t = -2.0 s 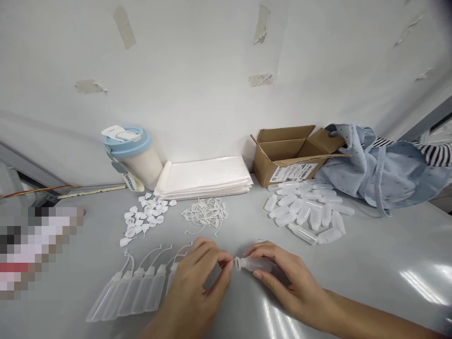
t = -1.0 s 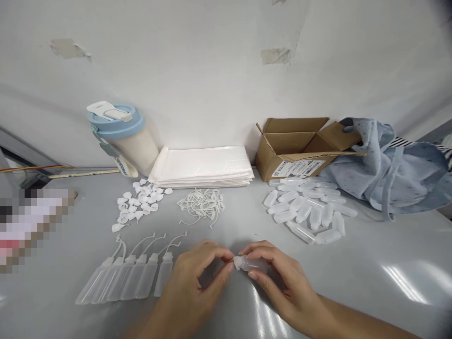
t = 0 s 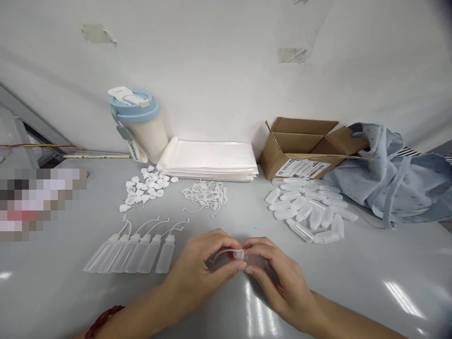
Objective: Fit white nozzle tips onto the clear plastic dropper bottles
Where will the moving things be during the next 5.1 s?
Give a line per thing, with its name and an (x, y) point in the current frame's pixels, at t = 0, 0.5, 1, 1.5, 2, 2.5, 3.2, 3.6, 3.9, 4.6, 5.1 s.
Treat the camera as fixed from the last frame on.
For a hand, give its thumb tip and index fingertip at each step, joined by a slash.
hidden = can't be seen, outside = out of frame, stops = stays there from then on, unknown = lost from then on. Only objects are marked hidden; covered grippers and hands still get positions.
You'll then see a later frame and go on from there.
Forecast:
clear plastic dropper bottle: (244, 256) (249, 250) (246, 253) (246, 258) (246, 263) (242, 257) (241, 260) (202, 261) (173, 263) (167, 263) (171, 257)
white nozzle tip with strap: (225, 251) (226, 247) (221, 262) (226, 252) (225, 250) (226, 250) (234, 225) (203, 225) (181, 226) (179, 225) (180, 222)
left hand: (240, 260)/(242, 260) (231, 250)/(235, 250) (237, 261)/(236, 260) (234, 256)/(241, 256) (233, 255)/(241, 252) (230, 252)/(240, 245) (243, 264)/(245, 245) (201, 267)/(203, 254) (172, 267)/(183, 249) (164, 268)/(179, 246) (164, 268)/(182, 238)
right hand: (251, 266)/(243, 255) (251, 264)/(242, 250) (249, 273)/(244, 242) (246, 274)/(231, 243) (241, 274)/(241, 244) (243, 270)/(238, 239) (238, 256)/(234, 244) (245, 250)/(241, 236) (248, 249)/(245, 240) (247, 252)/(243, 242) (245, 251)/(240, 238)

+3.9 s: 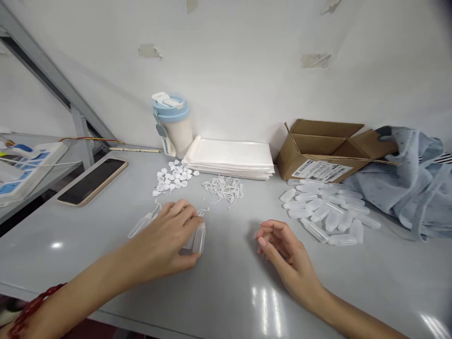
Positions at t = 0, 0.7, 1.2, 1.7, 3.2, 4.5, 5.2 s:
clear plastic dropper bottle: (287, 195) (287, 195) (287, 195) (287, 195) (272, 224) (264, 244) (262, 241)
white nozzle tip with strap: hidden hidden hidden hidden (242, 199) (251, 215) (251, 220)
left hand: (194, 246)/(203, 232) (187, 245)/(200, 229) (187, 246)/(202, 224) (228, 218)/(231, 208) (229, 208)/(239, 195) (252, 242)/(267, 244) (253, 249)/(269, 248)
right hand: (262, 238)/(259, 231) (261, 240)/(257, 233) (259, 240)/(254, 229) (285, 216)/(275, 208) (285, 242)/(272, 246) (261, 253)/(259, 233) (262, 252)/(257, 235)

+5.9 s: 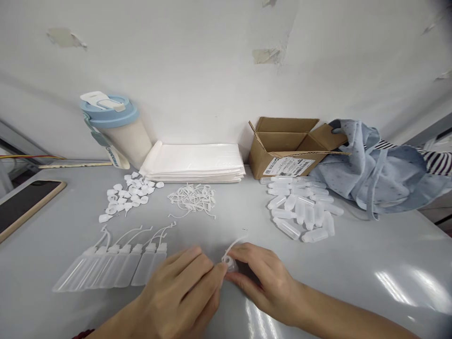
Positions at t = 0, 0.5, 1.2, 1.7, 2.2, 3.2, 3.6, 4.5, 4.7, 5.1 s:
clear plastic dropper bottle: (231, 265) (231, 262) (232, 259) (232, 259) (232, 257) (230, 260) (230, 260) (231, 254) (232, 256) (231, 264)
white nozzle tip with strap: (232, 244) (231, 241) (228, 237) (230, 235) (232, 239) (209, 235) (208, 236) (226, 226) stops
left hand: (215, 273)/(227, 269) (215, 268)/(229, 268) (218, 268)/(226, 273) (216, 266)/(228, 262) (216, 269)/(233, 267) (220, 260)/(229, 257) (225, 257)/(227, 257) (219, 257)/(229, 249) (230, 267)/(235, 253) (232, 269)/(235, 255)
right hand: (231, 276)/(225, 258) (231, 274)/(226, 257) (231, 269)/(226, 255) (232, 270)/(227, 255) (232, 268)/(226, 254) (232, 271)/(222, 253) (233, 270)/(225, 246) (231, 258)/(226, 242) (232, 257)/(226, 245) (233, 257)/(228, 250)

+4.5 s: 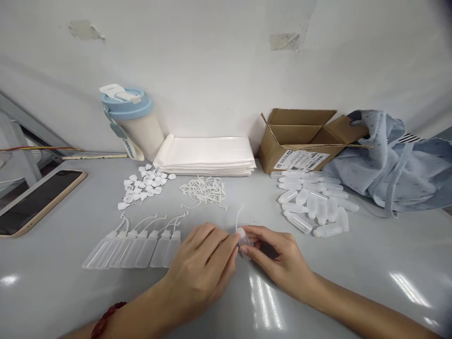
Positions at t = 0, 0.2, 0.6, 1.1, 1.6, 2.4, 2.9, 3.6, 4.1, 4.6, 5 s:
clear plastic dropper bottle: (244, 243) (245, 244) (244, 252) (219, 252) (187, 251) (182, 256) (181, 254) (179, 251) stops
white nozzle tip with strap: (238, 217) (240, 216) (241, 217) (225, 220) (197, 220) (193, 221) (190, 217) stops
clear plastic dropper bottle: (298, 222) (298, 222) (298, 222) (298, 222) (298, 222) (307, 221) (304, 228) (306, 228) (300, 222) (298, 221) (286, 228)
left hand: (232, 245)/(242, 238) (243, 255)/(248, 242) (244, 257)/(248, 244) (214, 265)/(229, 241) (178, 264)/(194, 240) (173, 272)/(191, 242) (169, 266)/(188, 241) (166, 263)/(186, 240) (197, 214)/(201, 212) (215, 201)/(218, 209) (205, 187)/(203, 190)
right hand: (243, 247)/(237, 232) (244, 246)/(237, 234) (245, 247)/(239, 239) (266, 226)/(264, 237) (300, 209)/(295, 212) (294, 218)/(289, 215) (288, 225)/(283, 219) (291, 225)/(286, 219) (303, 212)/(297, 207) (296, 220)/(291, 216) (284, 227)/(276, 221)

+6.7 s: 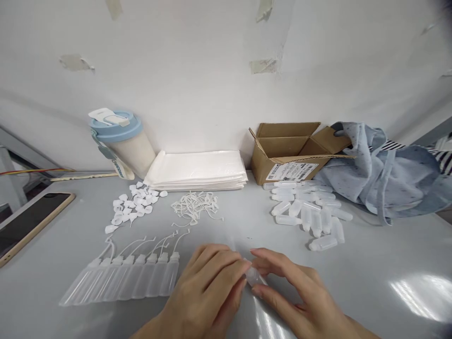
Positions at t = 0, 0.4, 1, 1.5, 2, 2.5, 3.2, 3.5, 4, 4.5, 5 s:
clear plastic dropper bottle: (254, 277) (257, 283) (259, 276) (261, 265) (267, 258) (267, 269) (259, 278) (260, 305) (192, 278) (183, 273) (183, 275)
white nozzle tip with strap: (246, 261) (243, 257) (247, 253) (250, 236) (256, 226) (251, 235) (248, 246) (248, 247) (200, 241) stops
left hand: (237, 275)/(256, 272) (233, 279)/(256, 278) (242, 301)/(262, 292) (241, 304)/(263, 303) (238, 288)/(255, 274) (237, 283)/(260, 270) (262, 303)/(259, 273) (257, 304)/(263, 277) (187, 290)/(198, 260) (172, 284)/(187, 252) (173, 297)/(190, 251)
right hand: (260, 286)/(252, 255) (262, 293)/(250, 267) (267, 280)/(251, 258) (268, 267)/(255, 255) (268, 262)/(263, 249) (265, 269)/(260, 258) (253, 284)/(259, 277) (250, 285)/(258, 282) (254, 281)/(252, 290) (256, 266)/(254, 273) (260, 254)/(260, 259)

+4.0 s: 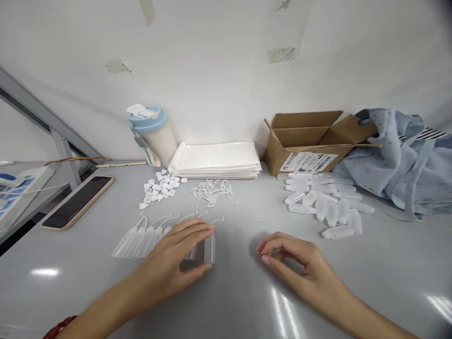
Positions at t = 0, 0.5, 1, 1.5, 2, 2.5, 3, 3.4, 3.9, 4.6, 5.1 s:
clear plastic dropper bottle: (210, 249) (202, 244) stops
clear plastic dropper bottle: (302, 209) (302, 209) (302, 209) (301, 208) (303, 210) (298, 208) (295, 211) (291, 215) (287, 219) (272, 233) (269, 251)
white nozzle tip with strap: hidden hidden hidden hidden hidden (208, 202) (207, 202) (206, 199) (197, 190) (229, 220) (240, 236)
clear plastic dropper bottle: (338, 233) (338, 233) (338, 233) (338, 233) (338, 233) (338, 233) (338, 233) (355, 219) (373, 227) outside outside
left hand: (205, 257)/(215, 234) (192, 252)/(205, 228) (194, 262)/(207, 227) (203, 204)/(209, 205) (192, 199)/(196, 203) (195, 205)/(210, 208) (205, 199)/(208, 191) (206, 201)/(206, 190) (206, 195)/(203, 188) (241, 225)/(241, 232) (263, 259)/(251, 264)
right hand: (264, 255)/(263, 263) (266, 243)/(264, 250) (271, 234)/(271, 239) (297, 208)/(291, 202) (298, 208)/(294, 204) (300, 208)/(293, 209) (294, 211)/(287, 206) (292, 216)/(282, 209) (288, 222)/(279, 214) (277, 232)/(272, 218) (314, 237)/(307, 207)

